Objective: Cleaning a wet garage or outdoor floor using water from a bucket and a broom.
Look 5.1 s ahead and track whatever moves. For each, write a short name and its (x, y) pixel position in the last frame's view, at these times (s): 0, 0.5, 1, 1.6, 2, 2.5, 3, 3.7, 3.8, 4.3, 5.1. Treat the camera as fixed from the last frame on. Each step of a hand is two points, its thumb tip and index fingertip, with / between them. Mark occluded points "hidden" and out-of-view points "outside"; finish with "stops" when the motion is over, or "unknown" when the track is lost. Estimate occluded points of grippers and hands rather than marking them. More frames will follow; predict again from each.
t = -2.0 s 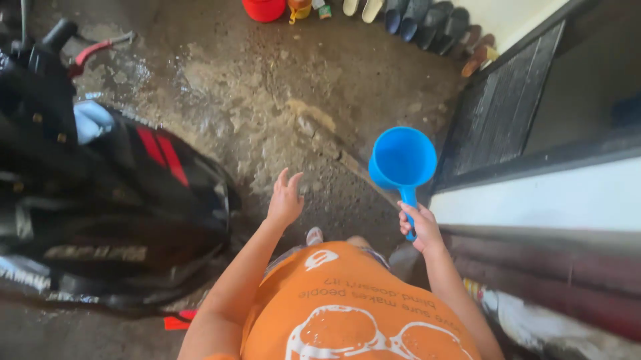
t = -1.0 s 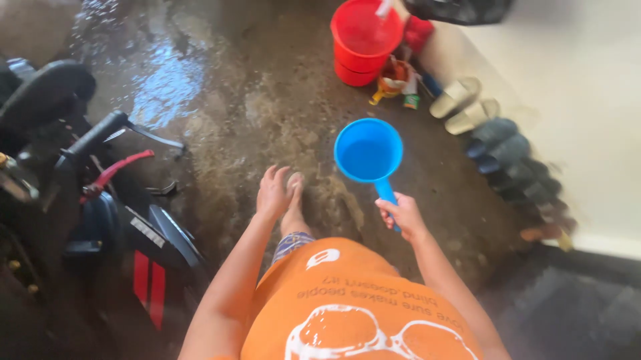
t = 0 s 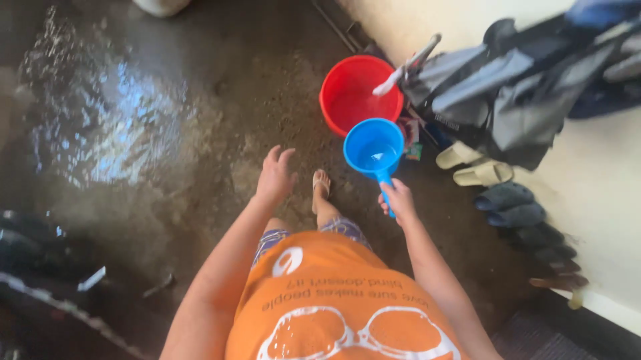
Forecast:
blue plastic water dipper: (374, 149) (374, 108) (368, 106) (357, 101) (345, 97) (362, 103) (383, 169) (409, 289) (411, 306) outside outside
left hand: (295, 178)/(292, 151) (301, 124)/(302, 102) (295, 118)/(295, 100) (295, 119)/(295, 100) (332, 88)/(335, 71) (335, 101)/(356, 74) (359, 155)/(384, 139) (390, 268)/(416, 257) (394, 287)/(416, 278) outside outside
right hand: (382, 184)/(381, 186) (370, 132)/(375, 126) (357, 122)/(363, 122) (354, 140)/(361, 130) (345, 153)/(351, 136) (374, 127)/(398, 117) (373, 161)/(376, 154) (368, 313)/(383, 320) (369, 332)/(373, 338) outside outside

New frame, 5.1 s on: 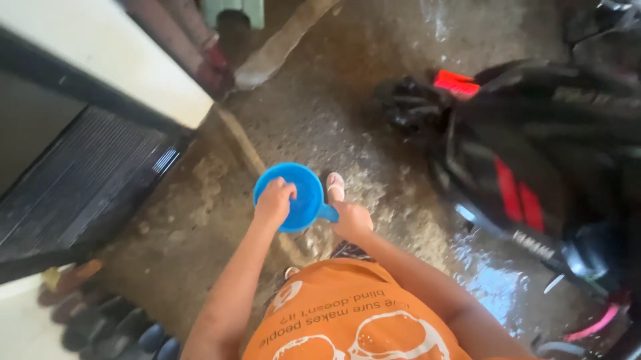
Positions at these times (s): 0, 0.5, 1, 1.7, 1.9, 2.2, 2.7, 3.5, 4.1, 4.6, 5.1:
blue plastic water dipper: (289, 197) (320, 133) (310, 74) (315, 4) (306, 24) (331, 37) (396, 0) outside outside outside (384, 16)
left hand: (289, 200)/(292, 201) (299, 106)/(307, 89) (251, 62)/(254, 45) (240, 15)/outside (256, 9)/outside (278, 1)/outside outside outside outside outside outside
right hand: (332, 225)/(333, 215) (351, 155)/(355, 150) (318, 94)/(322, 91) (314, 32)/(321, 29) (308, 47)/(311, 47) (334, 54)/(335, 55) (396, 17)/(398, 19) outside outside outside (369, 43)/(381, 48)

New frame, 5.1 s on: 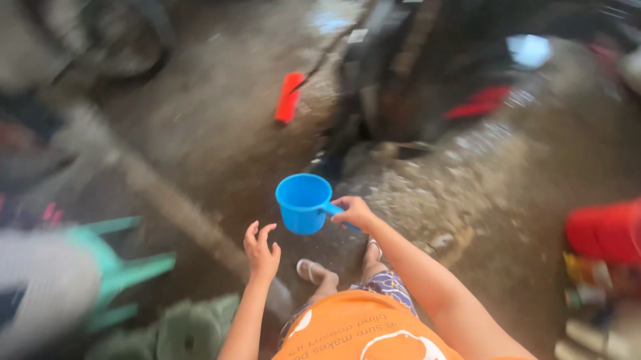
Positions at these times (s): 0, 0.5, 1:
blue plastic water dipper: (303, 203) (485, 210) (563, 287)
left hand: (275, 244)/(273, 226) (449, 203)/(465, 187) (564, 210)/(597, 207)
right hand: (334, 219)/(332, 205) (492, 240)/(492, 223) (552, 294)/(549, 293)

